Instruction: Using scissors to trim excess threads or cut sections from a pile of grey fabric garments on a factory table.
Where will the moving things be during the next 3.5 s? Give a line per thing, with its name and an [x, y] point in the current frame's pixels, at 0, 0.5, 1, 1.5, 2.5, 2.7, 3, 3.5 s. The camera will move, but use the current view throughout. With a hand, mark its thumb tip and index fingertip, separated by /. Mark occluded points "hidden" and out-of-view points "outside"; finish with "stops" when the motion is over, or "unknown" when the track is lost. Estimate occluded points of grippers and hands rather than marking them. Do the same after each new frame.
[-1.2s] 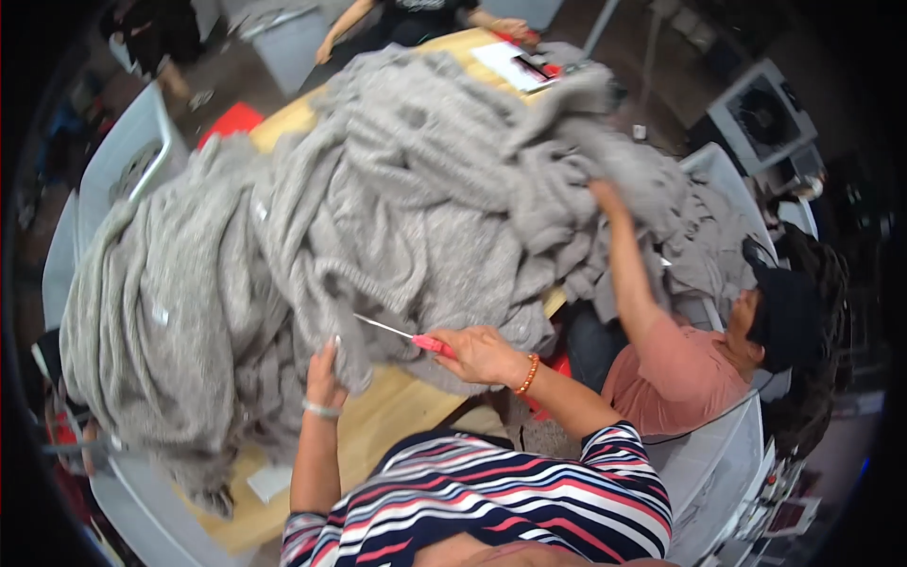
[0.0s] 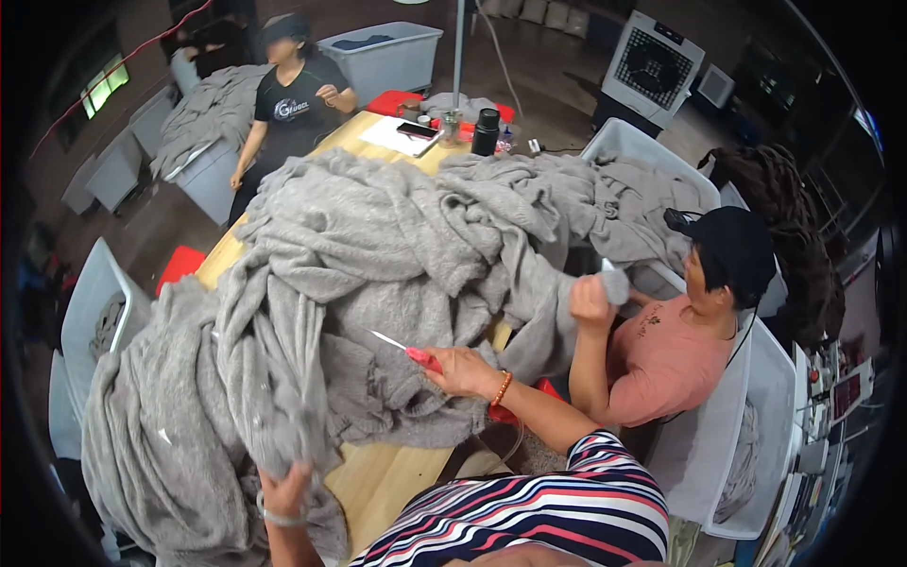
red-handled scissors: [412, 353] [408, 361] [431, 374] [427, 460] [409, 450] [421, 428] [473, 406] [410, 436]
grey knit sweater: [276, 371] [318, 410] [306, 396] [308, 397] [311, 416] stops
left hand: [306, 467]/[282, 437] [342, 522]/[331, 519] [379, 479]/[365, 457] [363, 456]/[367, 453] [407, 473]/[422, 466] [433, 475]/[449, 455] [505, 550]/[509, 493] outside
right hand: [423, 376]/[423, 356] [422, 376]/[420, 356] [441, 391]/[442, 371] [448, 462]/[447, 451] [424, 443]/[395, 417] [430, 427]/[410, 405] [463, 409]/[452, 397] [428, 437]/[412, 414]

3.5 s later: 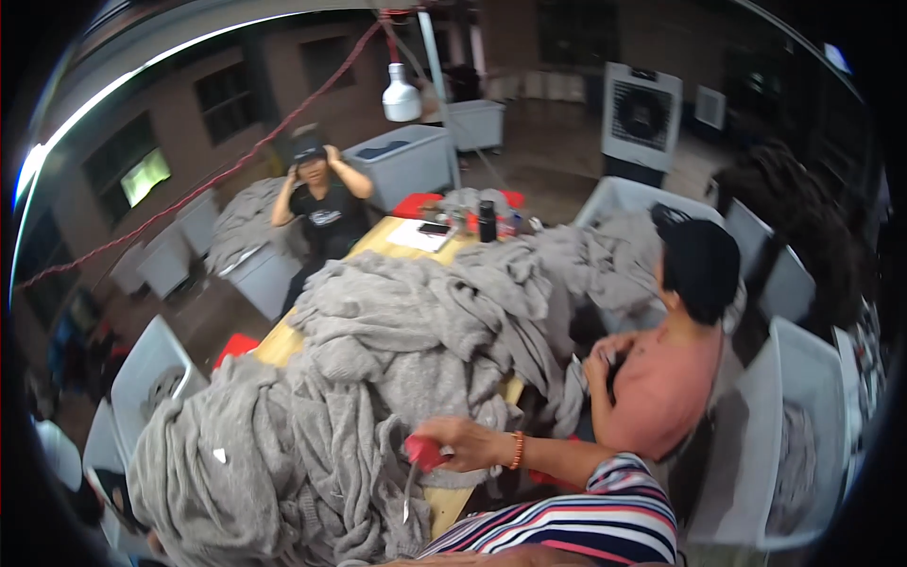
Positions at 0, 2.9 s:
red-handled scissors: [421, 454] [422, 496]
right hand: [436, 457]/[422, 434] [430, 500]/[414, 484]

